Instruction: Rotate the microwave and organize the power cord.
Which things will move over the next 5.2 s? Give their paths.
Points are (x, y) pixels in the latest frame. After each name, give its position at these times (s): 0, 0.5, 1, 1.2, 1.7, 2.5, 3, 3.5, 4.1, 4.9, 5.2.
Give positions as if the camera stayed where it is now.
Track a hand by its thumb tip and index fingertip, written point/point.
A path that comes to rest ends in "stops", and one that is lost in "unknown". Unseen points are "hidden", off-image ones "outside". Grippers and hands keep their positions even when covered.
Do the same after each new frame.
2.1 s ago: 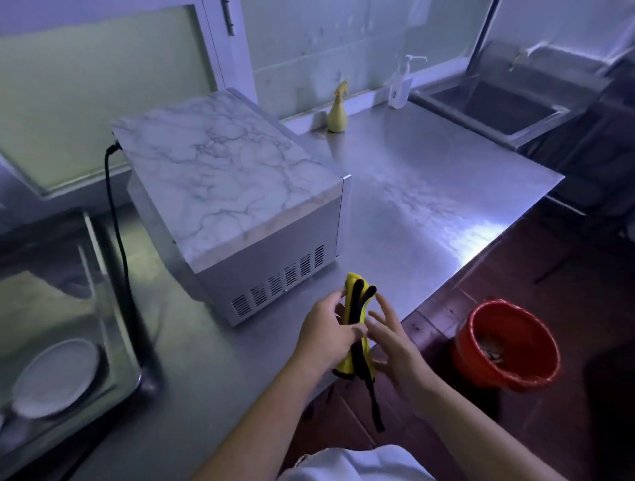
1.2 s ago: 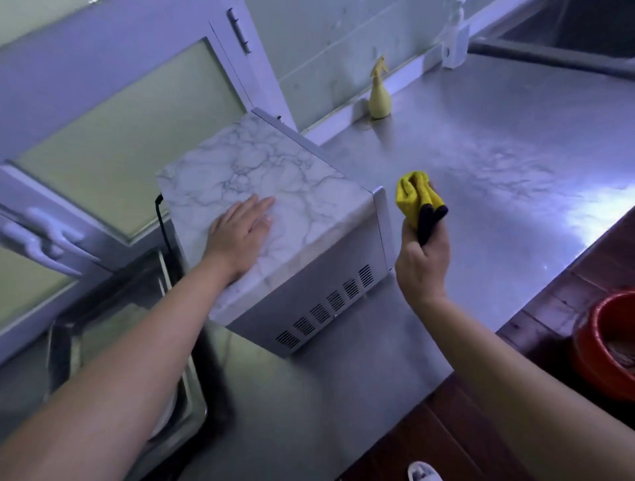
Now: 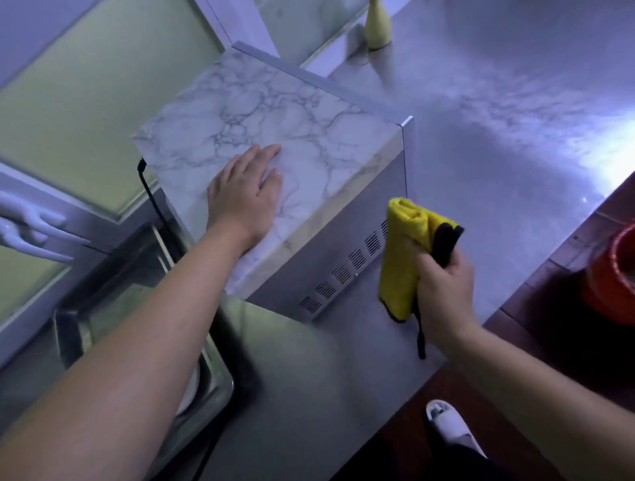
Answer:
yellow cloth with black trim: (412, 256) (373, 212) (286, 340) (392, 277) (381, 222) (326, 332) (399, 206) (292, 354) (388, 218) (436, 252) (417, 192)
right hand: (405, 237)/(404, 229) (366, 234)/(371, 213) (292, 346)/(271, 331) (392, 267)/(385, 256) (372, 239)/(376, 226) (331, 330)/(320, 323) (389, 219)/(387, 217) (300, 353)/(289, 348) (377, 233)/(382, 224) (432, 246)/(430, 241) (403, 208)/(419, 192)

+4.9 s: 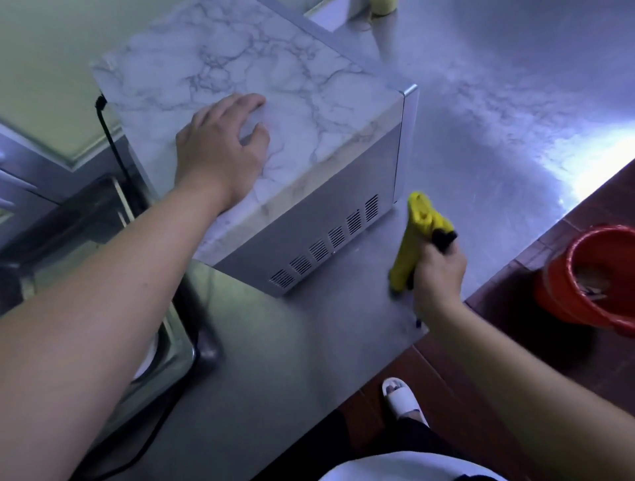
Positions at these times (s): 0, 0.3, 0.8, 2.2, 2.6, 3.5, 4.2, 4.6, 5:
yellow cloth with black trim: (419, 236) (406, 173) (381, 214) (418, 169) (369, 217) (287, 346) (478, 291) (499, 224) (509, 168)
left hand: (258, 124)/(259, 97) (258, 123)/(258, 96) (258, 124)/(259, 97) (258, 121)/(258, 97) (257, 121)/(258, 98) (256, 121)/(257, 95) (259, 136)/(255, 104) (261, 159)/(251, 126) (262, 145)/(233, 128)
right hand: (416, 230)/(414, 225) (390, 188)/(408, 173) (371, 218)/(377, 209) (410, 185)/(413, 171) (359, 240)/(366, 222) (302, 333)/(281, 320) (493, 281)/(489, 262) (515, 214)/(510, 202) (538, 136)/(543, 126)

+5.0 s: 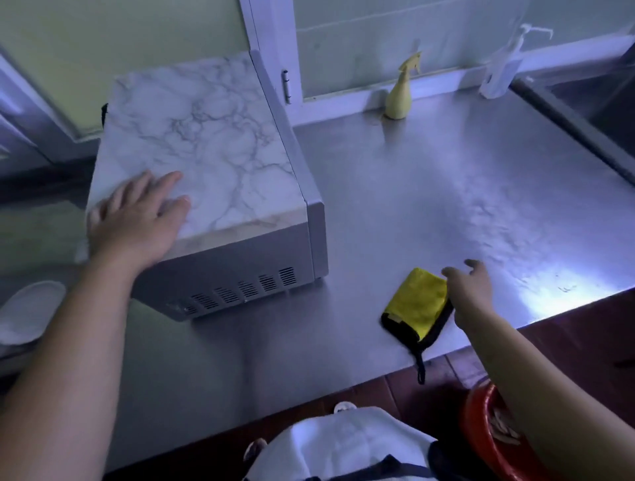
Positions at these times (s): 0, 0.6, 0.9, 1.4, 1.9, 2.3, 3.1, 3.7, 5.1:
marble-topped microwave: (208, 183) (216, 187) (227, 186) (228, 182) (231, 197) (248, 212) (192, 226) (207, 160) (208, 151)
metal tray holding white dishes: (35, 273) (35, 273) (35, 273) (35, 273) (35, 273) (35, 273) (35, 273) (35, 273) outside
left hand: (183, 198)/(177, 173) (159, 186)/(125, 170) (150, 181)/(107, 169) (128, 167)/(108, 167) (127, 184)/(117, 175) (125, 198)/(130, 179) (150, 248)/(55, 260) (97, 136)/(96, 134) (62, 263)/(75, 265)
right hand: (445, 272)/(457, 264) (235, 132)/(250, 107) (220, 91)/(238, 76) (204, 63)/(225, 62) (232, 62)/(253, 59) (288, 84)/(319, 83) (247, 259)/(226, 243) (106, 187)/(122, 172) (250, 179)/(223, 121)

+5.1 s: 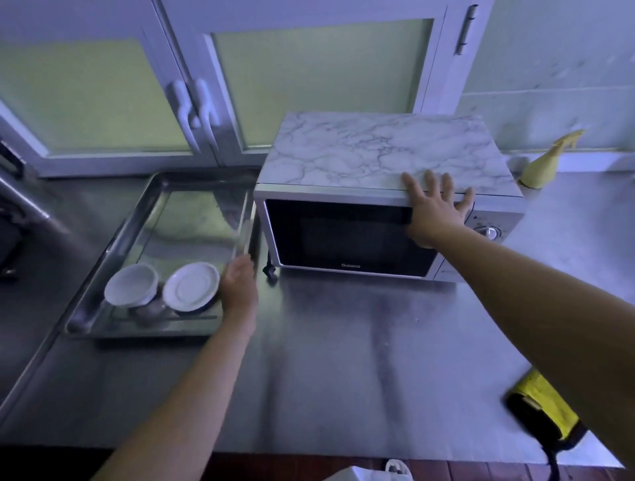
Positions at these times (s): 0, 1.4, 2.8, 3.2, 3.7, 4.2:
metal tray holding white dishes: (179, 253) (177, 250) (162, 250) stops
left hand: (252, 258)/(257, 262) (185, 329)/(187, 323) (166, 328)/(161, 326) (300, 357)/(302, 354) (489, 425)/(492, 415) (563, 402)/(532, 365)
right hand: (414, 224)/(408, 171) (392, 235)/(417, 178) (345, 339)/(354, 293) (426, 444)/(439, 416) outside outside

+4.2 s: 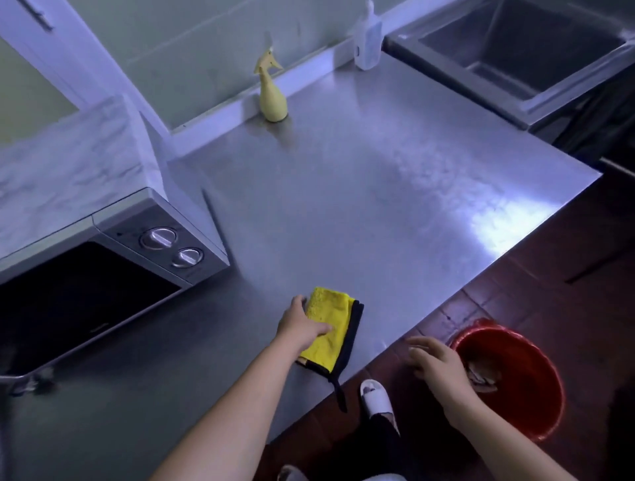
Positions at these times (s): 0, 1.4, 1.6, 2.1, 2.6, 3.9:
yellow cloth with black trim: (330, 330) (351, 228) (356, 182) (342, 113) (335, 99) (341, 91)
left hand: (331, 326)/(309, 304) (325, 245)/(330, 226) (332, 193)/(324, 175) (327, 123)/(321, 106) (319, 107)/(316, 94) outside
right hand: (412, 352)/(404, 344) (375, 220)/(375, 201) (383, 171)/(378, 145) (363, 105)/(353, 93) (363, 92)/(349, 85) (156, 205)/(164, 180)

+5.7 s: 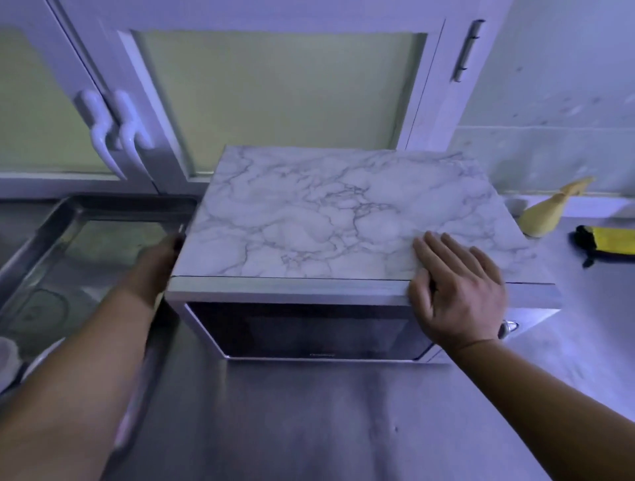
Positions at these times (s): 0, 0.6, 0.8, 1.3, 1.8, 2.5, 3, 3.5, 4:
black power cord with plug: (182, 234) (283, 40) outside outside outside (522, 201) (578, 260) (606, 311) outside
left hand: (183, 241)/(191, 243) outside outside outside/(597, 434) (431, 163)/(400, 135) (415, 116)/(419, 121) (520, 256)/(512, 257) (597, 425)/(586, 436) (542, 477)/(541, 480)
right hand: (429, 267)/(422, 240) (423, 271)/(421, 242) (422, 274)/(420, 244) (561, 99)/(467, 162) outside (586, 244)/(593, 248) (592, 289)/(594, 309) (619, 435)/(629, 459) outside

